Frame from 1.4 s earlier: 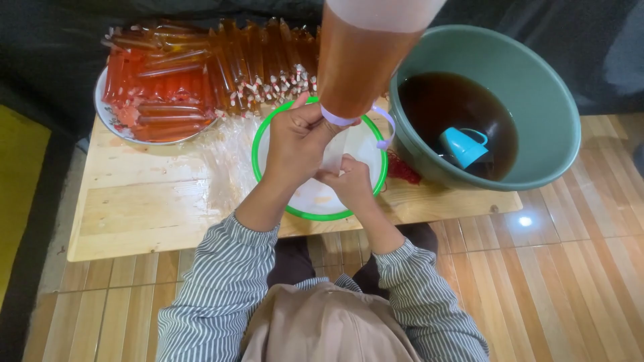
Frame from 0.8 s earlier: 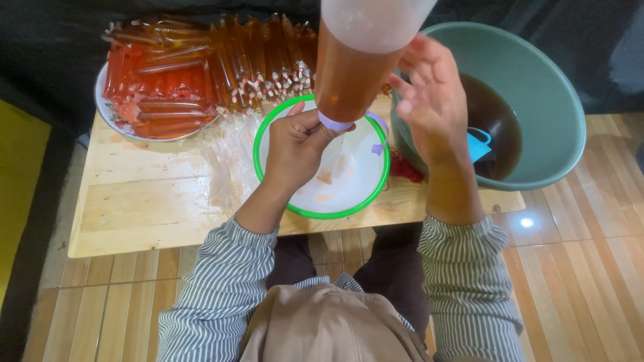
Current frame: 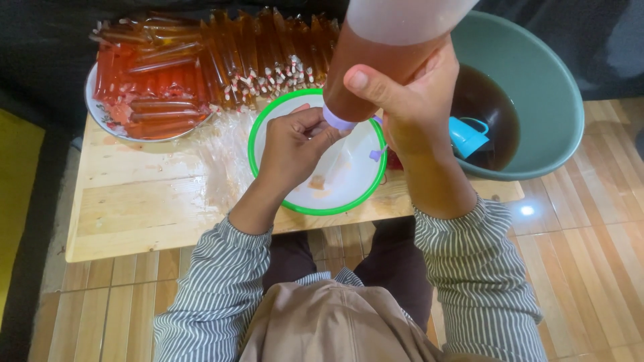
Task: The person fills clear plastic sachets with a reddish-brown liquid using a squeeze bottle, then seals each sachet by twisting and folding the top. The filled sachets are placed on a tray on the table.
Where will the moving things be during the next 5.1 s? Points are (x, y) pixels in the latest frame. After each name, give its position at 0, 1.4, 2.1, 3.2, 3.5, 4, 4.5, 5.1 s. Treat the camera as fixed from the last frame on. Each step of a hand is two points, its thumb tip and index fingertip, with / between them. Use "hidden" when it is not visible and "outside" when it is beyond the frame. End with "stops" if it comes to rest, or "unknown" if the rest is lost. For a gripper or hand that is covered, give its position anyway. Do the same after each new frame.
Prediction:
squeeze bottle with purple cap: (387, 45) (383, 100) (374, 98) (383, 90) (391, 93) (365, 91) (340, 82) (348, 78)
clear plastic sachet: (324, 166) hidden hidden hidden hidden (317, 189) (317, 187) (307, 185)
left hand: (347, 127)/(344, 129) (333, 162)/(331, 155) (330, 178)/(327, 161) (325, 165)/(324, 158) (330, 172)/(319, 163) (327, 163)/(324, 159) (327, 160)/(330, 158) (320, 155)/(321, 150)
right hand: (354, 76)/(396, 12) (330, 138)/(369, 98) (326, 146)/(370, 100) (334, 134)/(378, 84) (341, 131)/(384, 84) (307, 138)/(345, 86) (295, 136)/(339, 74) (305, 134)/(323, 80)

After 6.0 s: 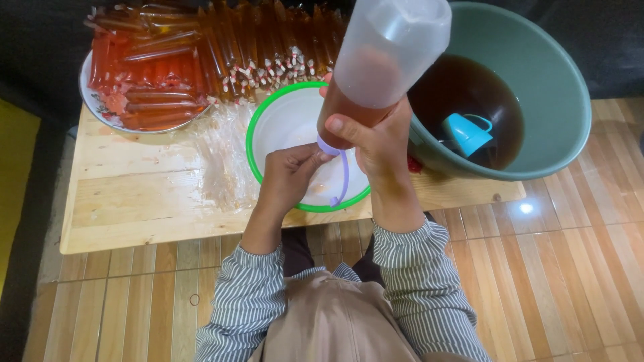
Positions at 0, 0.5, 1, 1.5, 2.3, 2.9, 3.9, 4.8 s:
squeeze bottle with purple cap: (377, 68) (381, 74) (383, 78) (376, 77) (368, 77) stops
left hand: (327, 153)/(334, 150) (335, 159)/(336, 155) (333, 156)/(336, 150) (333, 155)/(337, 153) (333, 156)/(338, 159) (331, 156)/(336, 157) (333, 162)/(338, 170) (335, 163)/(337, 172)
right hand: (326, 118)/(352, 62) (335, 112)/(355, 62) (335, 111)/(356, 63) (335, 111)/(358, 63) (339, 107)/(356, 63) (345, 105)/(361, 64) (345, 102)/(356, 74) (349, 94)/(357, 71)

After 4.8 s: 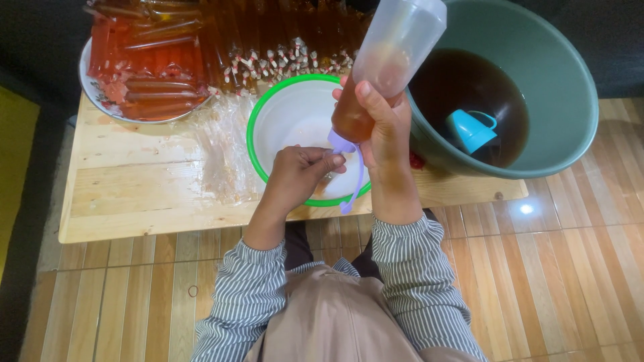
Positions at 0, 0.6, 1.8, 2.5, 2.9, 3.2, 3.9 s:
squeeze bottle with purple cap: (384, 66) (383, 69) (373, 87) (330, 129) (346, 131) stops
clear plastic sachet: (326, 182) (324, 183) (312, 188) (298, 173) (296, 173) (297, 171) (309, 177)
left hand: (341, 157)/(343, 166) (342, 156)/(343, 165) (328, 164)/(322, 166) (300, 150)/(304, 161) (303, 141)/(303, 142) (305, 149)/(302, 141) (299, 158)/(310, 144)
right hand: (359, 85)/(367, 62) (359, 84)/(367, 63) (367, 88)/(358, 89) (359, 127)/(312, 131) (365, 140)/(312, 140) (310, 164)/(314, 145) (306, 155)/(307, 151)

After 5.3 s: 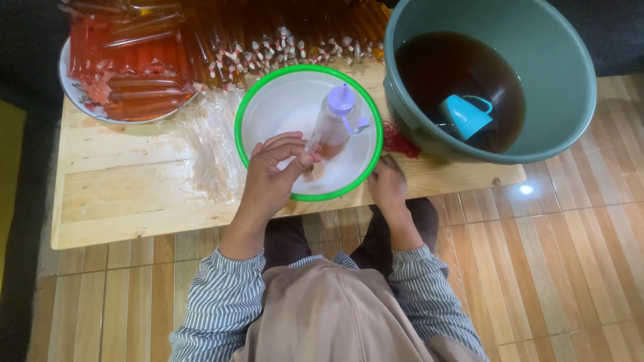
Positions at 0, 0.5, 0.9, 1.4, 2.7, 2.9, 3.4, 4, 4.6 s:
clear plastic sachet: (309, 165) (305, 167) (304, 169) (326, 181) (284, 248) (314, 205) (336, 218) (362, 233) (317, 231)
red rubber band: hidden hidden (395, 150) (350, 163) hidden hidden hidden (317, 238) hidden
left hand: (315, 154)/(316, 159) (310, 153)/(312, 160) (313, 150)/(315, 158) (340, 169)/(337, 174) (315, 212)/(313, 222) (318, 197)/(319, 203) (301, 199)/(300, 211) (297, 249)/(284, 266) (308, 234)/(306, 246)
right hand: (372, 172)/(372, 171) (368, 172)/(367, 168) (395, 152)/(399, 145) (344, 161)/(356, 157) (307, 211)/(323, 196) (297, 247)/(300, 245) (329, 236)/(335, 236) (305, 238)/(308, 227) (336, 221)/(352, 176)

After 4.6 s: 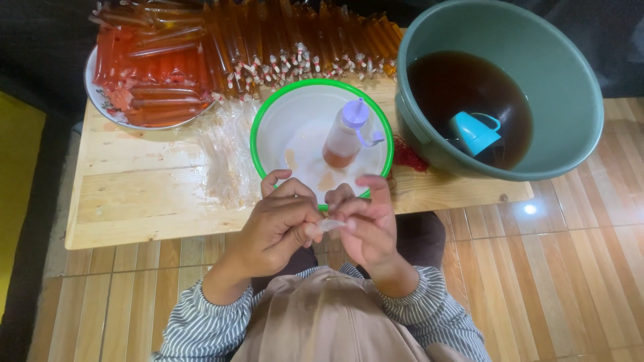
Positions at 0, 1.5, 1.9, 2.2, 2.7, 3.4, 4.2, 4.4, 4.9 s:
clear plastic sachet: (327, 229) (322, 192) (317, 206) (320, 213) (316, 239) (322, 237) (322, 238) (328, 239) (303, 189)
red rubber band: hidden (331, 176) hidden hidden hidden (326, 221) (328, 216) (321, 216) (304, 215)
left hand: (319, 230)/(316, 243) (316, 205)/(293, 154) (319, 181)/(260, 188) (330, 202)/(256, 123) (325, 234)/(322, 142) (322, 227)/(300, 190) (327, 218)/(285, 165) (330, 228)/(288, 159) (294, 204)/(335, 205)
right hand: (344, 222)/(362, 179) (347, 161)/(333, 161) (328, 184)/(324, 194) (330, 193)/(315, 182) (318, 232)/(322, 224) (360, 239)/(368, 240) (329, 221)/(327, 202) (331, 219)/(330, 209) (310, 233)/(309, 222)

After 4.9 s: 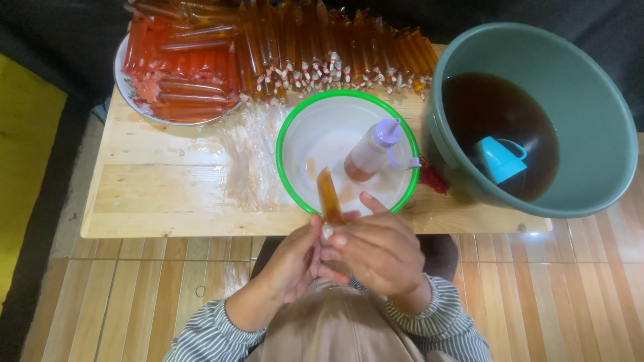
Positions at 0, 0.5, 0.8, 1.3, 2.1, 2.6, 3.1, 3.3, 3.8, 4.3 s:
clear plastic sachet: (329, 201) (267, 88) (288, 20) (301, 26) hidden hidden hidden hidden hidden hidden
clear plastic sachet: hidden hidden hidden hidden hidden hidden (243, 177) (272, 189) (315, 199) (315, 147)
left hand: (316, 214)/(356, 218) (287, 120)/(290, 108) (293, 45)/(278, 23) (299, 44)/(281, 37) (263, 200)/(249, 185) (247, 176)/(246, 168) (234, 157)/(231, 146) (264, 181)/(263, 166) (318, 184)/(307, 136) (314, 106)/(300, 105)
right hand: (337, 250)/(337, 239) (325, 262)/(325, 253) (331, 253)/(329, 242) (338, 241)/(333, 229) (325, 270)/(322, 256) (319, 273)/(316, 263) (308, 223)/(312, 199) (272, 213)/(278, 179) (307, 209)/(308, 205) (327, 192)/(333, 190)

